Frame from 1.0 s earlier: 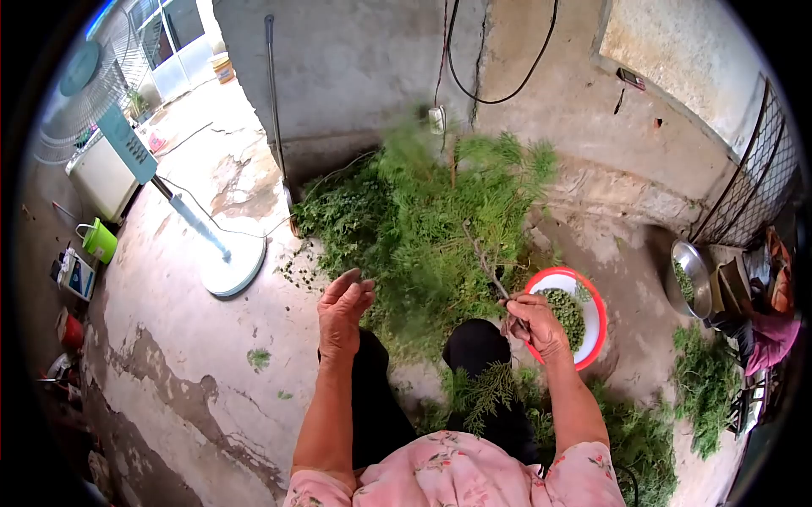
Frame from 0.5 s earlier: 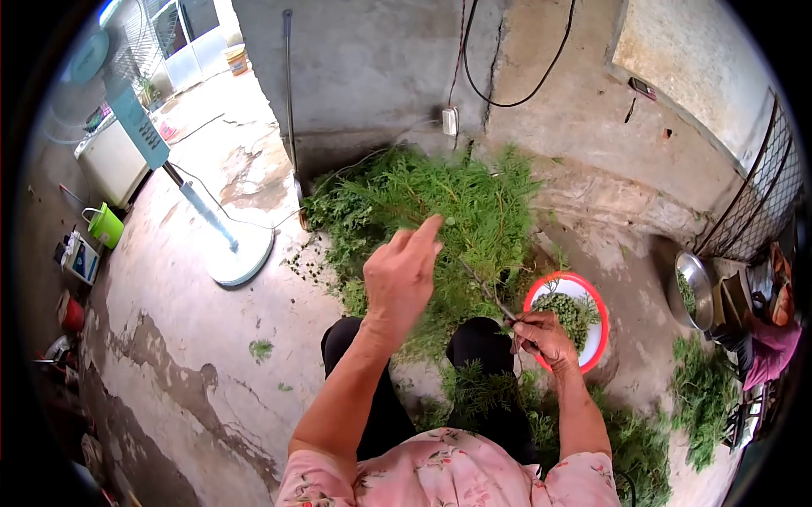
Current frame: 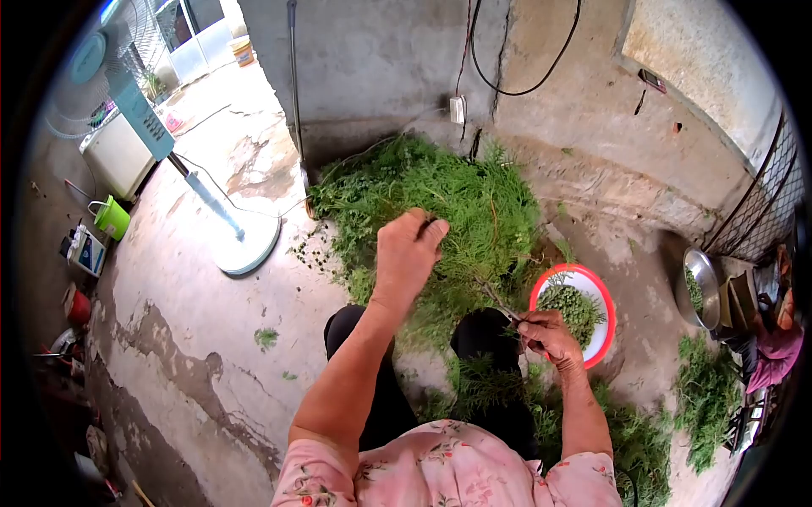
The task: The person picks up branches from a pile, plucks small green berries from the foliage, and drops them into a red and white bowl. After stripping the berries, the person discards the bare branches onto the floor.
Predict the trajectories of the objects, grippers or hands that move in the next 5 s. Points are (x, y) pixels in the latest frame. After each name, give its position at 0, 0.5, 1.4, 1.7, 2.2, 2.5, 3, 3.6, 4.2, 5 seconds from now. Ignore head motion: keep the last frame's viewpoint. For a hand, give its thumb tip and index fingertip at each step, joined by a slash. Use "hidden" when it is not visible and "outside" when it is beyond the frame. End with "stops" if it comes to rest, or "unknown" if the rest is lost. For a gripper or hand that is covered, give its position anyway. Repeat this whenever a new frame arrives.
leafy cypress branch: (459, 251) (481, 224) (468, 243) (440, 254) (431, 262) (451, 260) (441, 271) (467, 258) (507, 245) (566, 251)
handful of small green berries: hidden hidden hidden hidden hidden (357, 262) (355, 265) (354, 267) (364, 274) (377, 274)
left hand: (440, 216)/(432, 228) (361, 233)/(365, 227) (415, 275)/(411, 278) (398, 256)/(396, 268) (376, 261)/(377, 262) (342, 242)/(355, 249) (339, 232)/(344, 250) (347, 252)/(352, 251) (359, 258)/(364, 254) (375, 256)/(381, 252)
right hand: (523, 325)/(519, 328) (541, 325)/(534, 326) (540, 331)/(534, 335) (526, 345)/(520, 351) (527, 352)/(519, 357) (530, 351)/(523, 356) (531, 355)/(525, 359) (559, 324)/(560, 314) (574, 328)/(578, 317) (596, 343)/(603, 336)

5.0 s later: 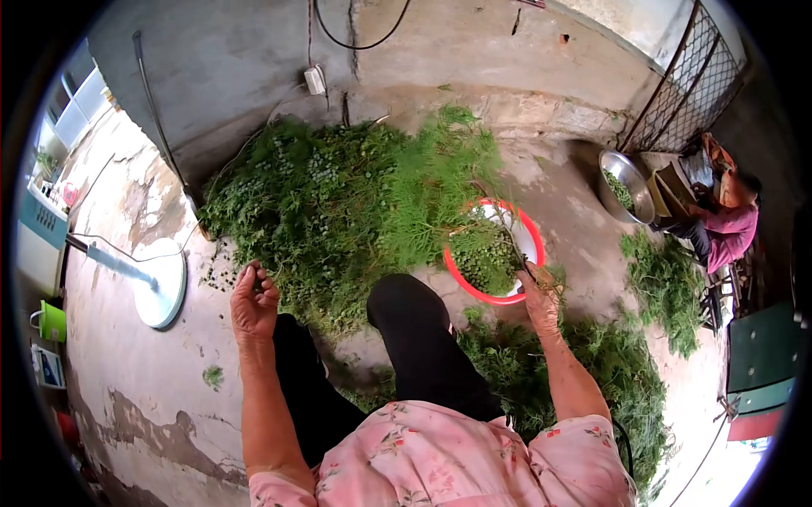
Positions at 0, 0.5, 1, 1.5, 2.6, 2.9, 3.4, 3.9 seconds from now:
leafy cypress branch: (450, 190) (594, 359) (594, 359) (594, 359) hidden hidden hidden hidden
left hand: (248, 267)/(254, 261) (254, 259)/(266, 257) (444, 179)/(442, 197) (271, 214)/(286, 217) (243, 209)/(255, 209) (247, 208)/(258, 208) (249, 208)/(260, 209) (240, 211)/(250, 210)
right hand: (520, 276)/(526, 266) (623, 359)/(619, 357) (560, 321)/(561, 319) (501, 202)/(495, 197) (347, 225)/(344, 227) (355, 214)/(350, 218) (451, 230)/(454, 231) (420, 256)/(419, 253)

